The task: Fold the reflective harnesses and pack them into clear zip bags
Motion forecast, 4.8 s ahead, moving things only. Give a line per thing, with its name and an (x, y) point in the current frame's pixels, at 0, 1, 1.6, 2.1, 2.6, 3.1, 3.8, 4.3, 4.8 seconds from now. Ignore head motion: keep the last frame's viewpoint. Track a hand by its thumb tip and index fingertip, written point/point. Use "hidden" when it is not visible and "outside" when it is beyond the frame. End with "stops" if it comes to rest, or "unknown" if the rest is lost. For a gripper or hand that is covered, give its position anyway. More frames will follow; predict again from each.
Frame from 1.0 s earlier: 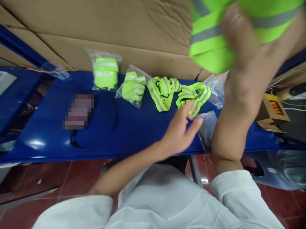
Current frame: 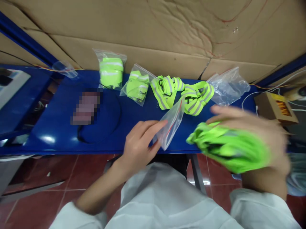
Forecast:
folded neon reflective harness: hidden (190, 167) (189, 162) (198, 136) (190, 137) (186, 139) (180, 129) (180, 127) (172, 125)
clear zip bag: (171, 125) (170, 138) (171, 132) (163, 122) (160, 128) (159, 128) (153, 122) (155, 122) (155, 120)
left hand: (160, 136)/(173, 123) (172, 184)/(196, 123) (171, 163)/(190, 121) (176, 145)/(188, 120) (177, 147)/(183, 120) (179, 150)/(187, 123) (175, 140)/(180, 114) (176, 140)/(181, 112) (181, 132)/(187, 111)

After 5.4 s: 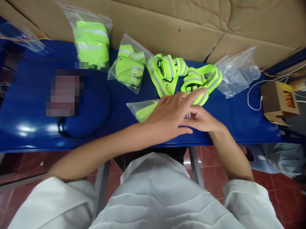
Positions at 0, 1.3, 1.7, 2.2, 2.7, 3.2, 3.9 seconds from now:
folded neon reflective harness: (152, 111) (161, 109) (161, 108) (163, 111) (165, 117) (166, 122) (163, 118)
clear zip bag: (153, 113) (161, 104) (160, 104) (162, 107) (164, 113) (165, 118) (163, 114)
left hand: (188, 120)/(202, 90) (159, 84)/(162, 90) (160, 83)/(162, 89) (163, 87)/(165, 90) (168, 94)/(170, 96) (168, 100)/(171, 105) (165, 95)/(166, 98)
right hand: (178, 125)/(172, 117) (182, 86)/(183, 90) (180, 86)/(183, 90) (177, 88)/(181, 93) (174, 97)/(176, 98) (173, 106)/(175, 103) (176, 99)/(176, 99)

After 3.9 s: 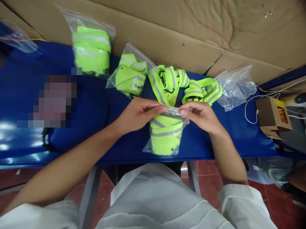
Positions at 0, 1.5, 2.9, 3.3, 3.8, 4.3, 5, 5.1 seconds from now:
folded neon reflective harness: (166, 134) (132, 65) (141, 73) stops
clear zip bag: (165, 130) (130, 56) (140, 66) stops
neon reflective harness with black buckle: (202, 93) (202, 94) (185, 102) (175, 104) (166, 122) (167, 112) (160, 120) (160, 121)
left hand: (168, 109)/(168, 111) (148, 84)/(158, 79) (175, 124)/(170, 80) (178, 128)/(171, 81) (163, 102)/(165, 106) (140, 79)/(142, 83) (177, 121)/(168, 106) (176, 120)/(166, 107)
right hand: (178, 113)/(178, 113) (191, 96)/(187, 97) (197, 94)/(193, 93) (203, 105)/(180, 88) (173, 116)/(185, 90) (204, 93)/(202, 85) (180, 114)/(179, 100) (178, 118)/(173, 108)

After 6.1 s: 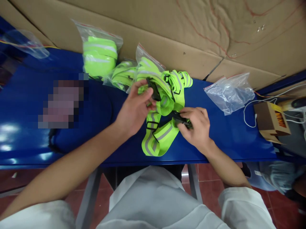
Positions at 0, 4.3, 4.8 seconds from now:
neon reflective harness with black buckle: (163, 120) (166, 116) (178, 120)
right hand: (180, 120)/(180, 117) (283, 116)/(291, 111) (292, 118)/(289, 115)

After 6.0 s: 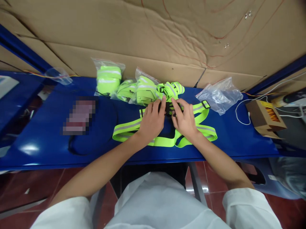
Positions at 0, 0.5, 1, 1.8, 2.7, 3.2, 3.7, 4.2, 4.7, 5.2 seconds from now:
neon reflective harness with black buckle: (167, 126) (170, 124) (171, 125) (172, 127) (173, 128) (168, 129) (165, 134) (164, 139) stops
left hand: (164, 113)/(165, 98) (168, 117)/(169, 97) (170, 116)/(165, 88) (177, 124)/(176, 116) (179, 125)/(176, 112) (176, 123)/(176, 110) (171, 126)/(173, 122) (175, 130)/(175, 123) stops
right hand: (175, 113)/(171, 99) (172, 116)/(181, 93) (174, 117)/(176, 115) (179, 110)/(178, 115) (173, 117)/(166, 107) (173, 116)/(166, 102) (168, 120)/(162, 108) (169, 120)/(163, 110) (169, 119)/(164, 110) (170, 115)/(167, 113)

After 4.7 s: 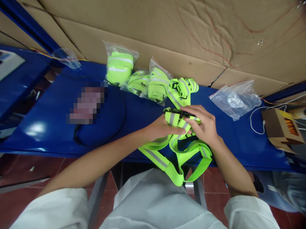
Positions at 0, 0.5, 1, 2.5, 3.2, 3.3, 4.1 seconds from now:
left hand: (190, 133)/(190, 125) (189, 132)/(190, 124) (190, 138)/(192, 128) (189, 142)/(193, 135) (188, 147)/(188, 147) (188, 145)/(188, 145) (192, 150)/(193, 141)
right hand: (184, 120)/(180, 110) (185, 116)/(182, 112) (193, 105)/(189, 111) (182, 119)/(185, 122) (185, 112)/(181, 111) (185, 115)/(180, 110) (181, 124)/(182, 116)

